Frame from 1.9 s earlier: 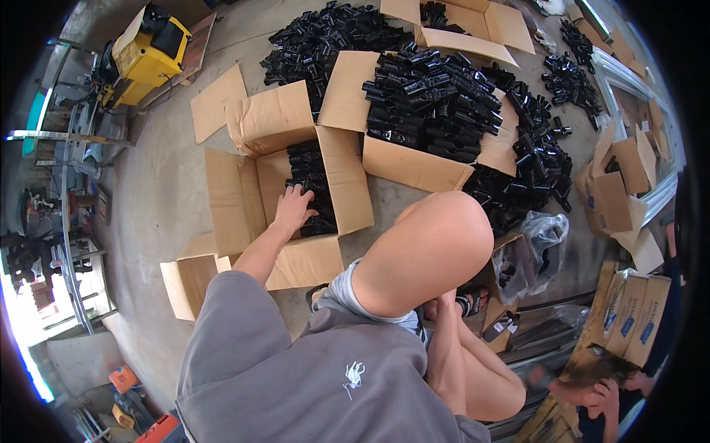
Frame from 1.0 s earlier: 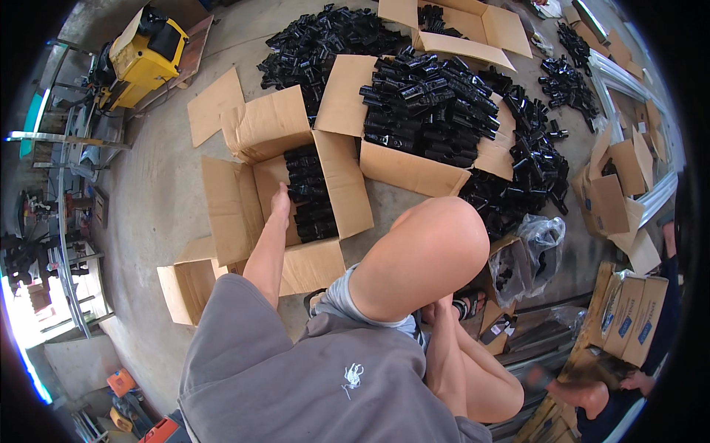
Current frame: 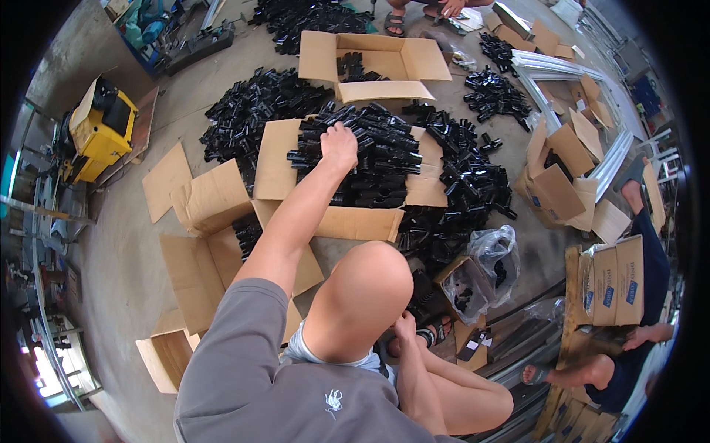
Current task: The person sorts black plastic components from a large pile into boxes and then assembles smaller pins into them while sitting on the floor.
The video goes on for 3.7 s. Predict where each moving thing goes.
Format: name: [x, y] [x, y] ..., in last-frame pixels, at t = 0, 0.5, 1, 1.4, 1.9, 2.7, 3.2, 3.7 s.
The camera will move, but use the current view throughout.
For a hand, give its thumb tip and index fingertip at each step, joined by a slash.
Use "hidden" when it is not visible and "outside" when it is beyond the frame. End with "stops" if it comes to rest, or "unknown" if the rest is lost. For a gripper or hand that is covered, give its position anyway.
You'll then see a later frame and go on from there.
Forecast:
bunch of black plastic components: hidden hidden hidden [385, 122] [367, 132] [266, 203] [224, 235] [214, 236]
left hand: [347, 159]/[343, 133] [347, 161]/[345, 138] [380, 150]/[396, 129] [378, 158]/[391, 131] [364, 160]/[372, 136] [276, 202]/[272, 195] [215, 236]/[222, 236] [214, 237]/[220, 239]

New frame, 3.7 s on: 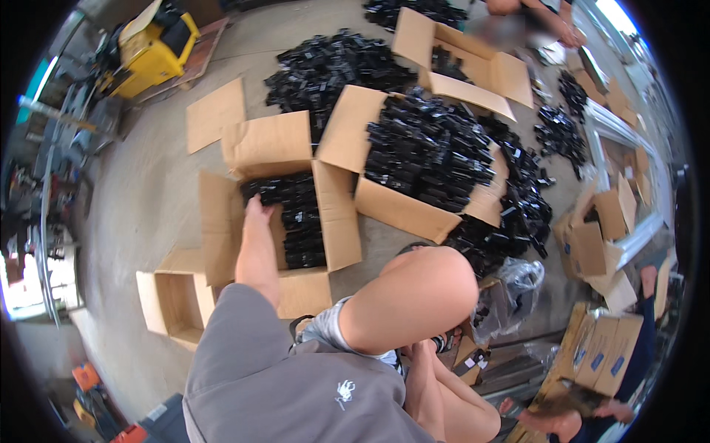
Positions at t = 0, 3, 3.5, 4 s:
bunch of black plastic components: hidden [269, 230] [273, 216] [270, 212]
left hand: [260, 192]/[265, 195] [273, 218]/[274, 225] [268, 218]/[264, 221] [280, 206]/[265, 196]

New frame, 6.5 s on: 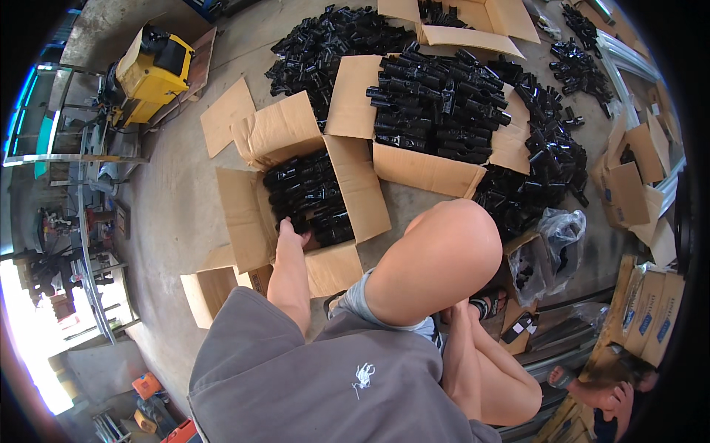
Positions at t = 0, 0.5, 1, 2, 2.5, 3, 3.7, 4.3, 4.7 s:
left hand: [288, 216]/[297, 219] [282, 215]/[280, 215] [288, 218]/[291, 220] [295, 177]/[279, 160] [472, 77]/[471, 52] [456, 85]/[476, 72] [463, 81]/[481, 71] [472, 84]/[476, 69] [472, 85]/[475, 70]

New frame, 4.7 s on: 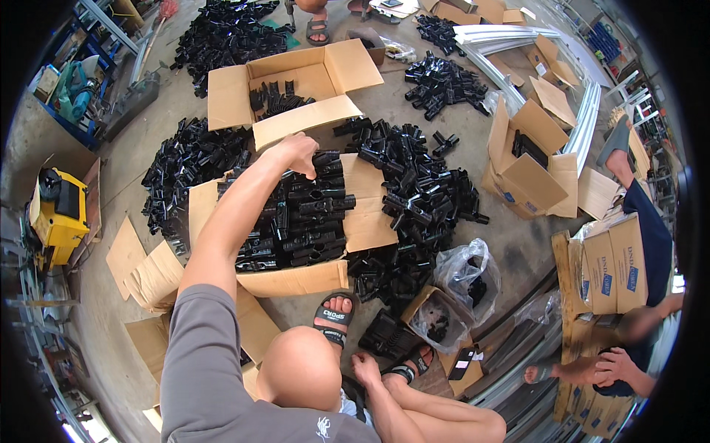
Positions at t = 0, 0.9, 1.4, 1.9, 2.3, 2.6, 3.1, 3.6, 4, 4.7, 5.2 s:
bunch of black plastic components: [314, 159] [320, 162] [319, 157] [176, 327] [218, 364] [215, 360] [220, 363] hidden hidden hidden hidden
left hand: [306, 175]/[308, 155] [310, 180]/[321, 162] [309, 174]/[315, 158] [166, 315]/[174, 307] [212, 356]/[216, 357] [206, 348]/[206, 351] [217, 370]/[216, 359] [242, 252]/[229, 223] [251, 223]/[262, 161] [257, 218]/[256, 170] [258, 215]/[257, 165]
right hand: [354, 355]/[356, 355] [353, 355]/[357, 354] [354, 355]/[357, 355] [353, 355]/[361, 350] [355, 353]/[365, 348] [358, 355]/[367, 350] [359, 356]/[368, 352] [367, 355]/[370, 354] [368, 355]/[372, 356] [361, 353]/[364, 352] [359, 352]/[363, 351]

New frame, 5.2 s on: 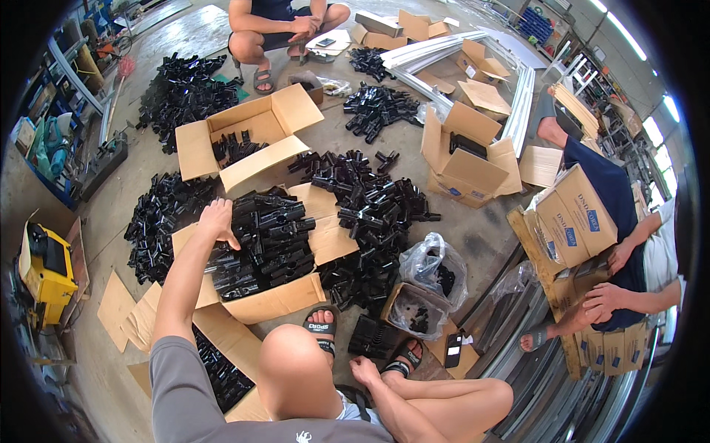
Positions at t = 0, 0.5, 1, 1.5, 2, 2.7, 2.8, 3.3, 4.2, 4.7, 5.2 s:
bunch of black plastic components: hidden hidden hidden [217, 223] [219, 227] [219, 226] [219, 225] [189, 220] [212, 396] [201, 386] hidden
left hand: [235, 247]/[228, 205] [243, 248]/[237, 219] [225, 248]/[218, 222] [240, 248]/[229, 213] [237, 245]/[231, 224] [239, 247]/[234, 224] [236, 246]/[234, 223] [195, 219]/[190, 216] [200, 388]/[207, 389] [197, 386]/[187, 373] [198, 379]/[193, 378]

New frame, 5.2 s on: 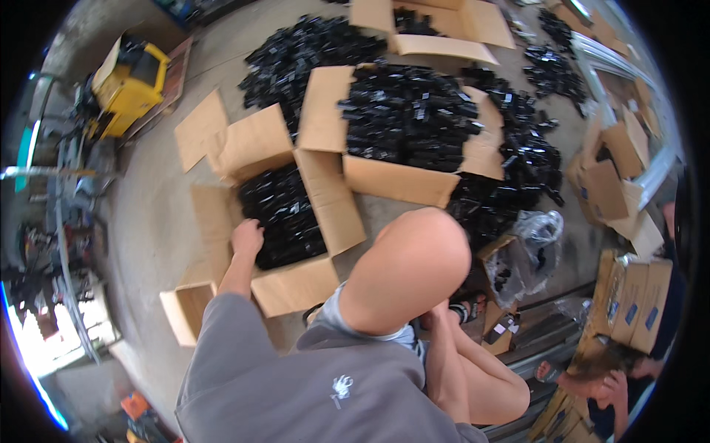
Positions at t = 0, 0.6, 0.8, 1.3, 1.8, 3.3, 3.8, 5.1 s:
black plastic component: hidden hidden [375, 68] [407, 62] hidden hidden hidden hidden
bunch of black plastic components: hidden hidden hidden hidden [444, 103] [304, 134] [256, 241] [263, 225]
left hand: [261, 226]/[256, 223] [384, 51]/[367, 45] [389, 69]/[365, 59] [393, 75]/[393, 64] [435, 125]/[450, 105] [321, 152]/[316, 132] [266, 233]/[269, 233] [272, 224]/[243, 214]
right hand: [425, 285]/[426, 286] [425, 287]/[426, 288] [427, 285]/[428, 287] [418, 284]/[419, 286] [420, 284]/[420, 287] [419, 273]/[418, 273] [419, 281]/[426, 282] [433, 284]/[432, 286]

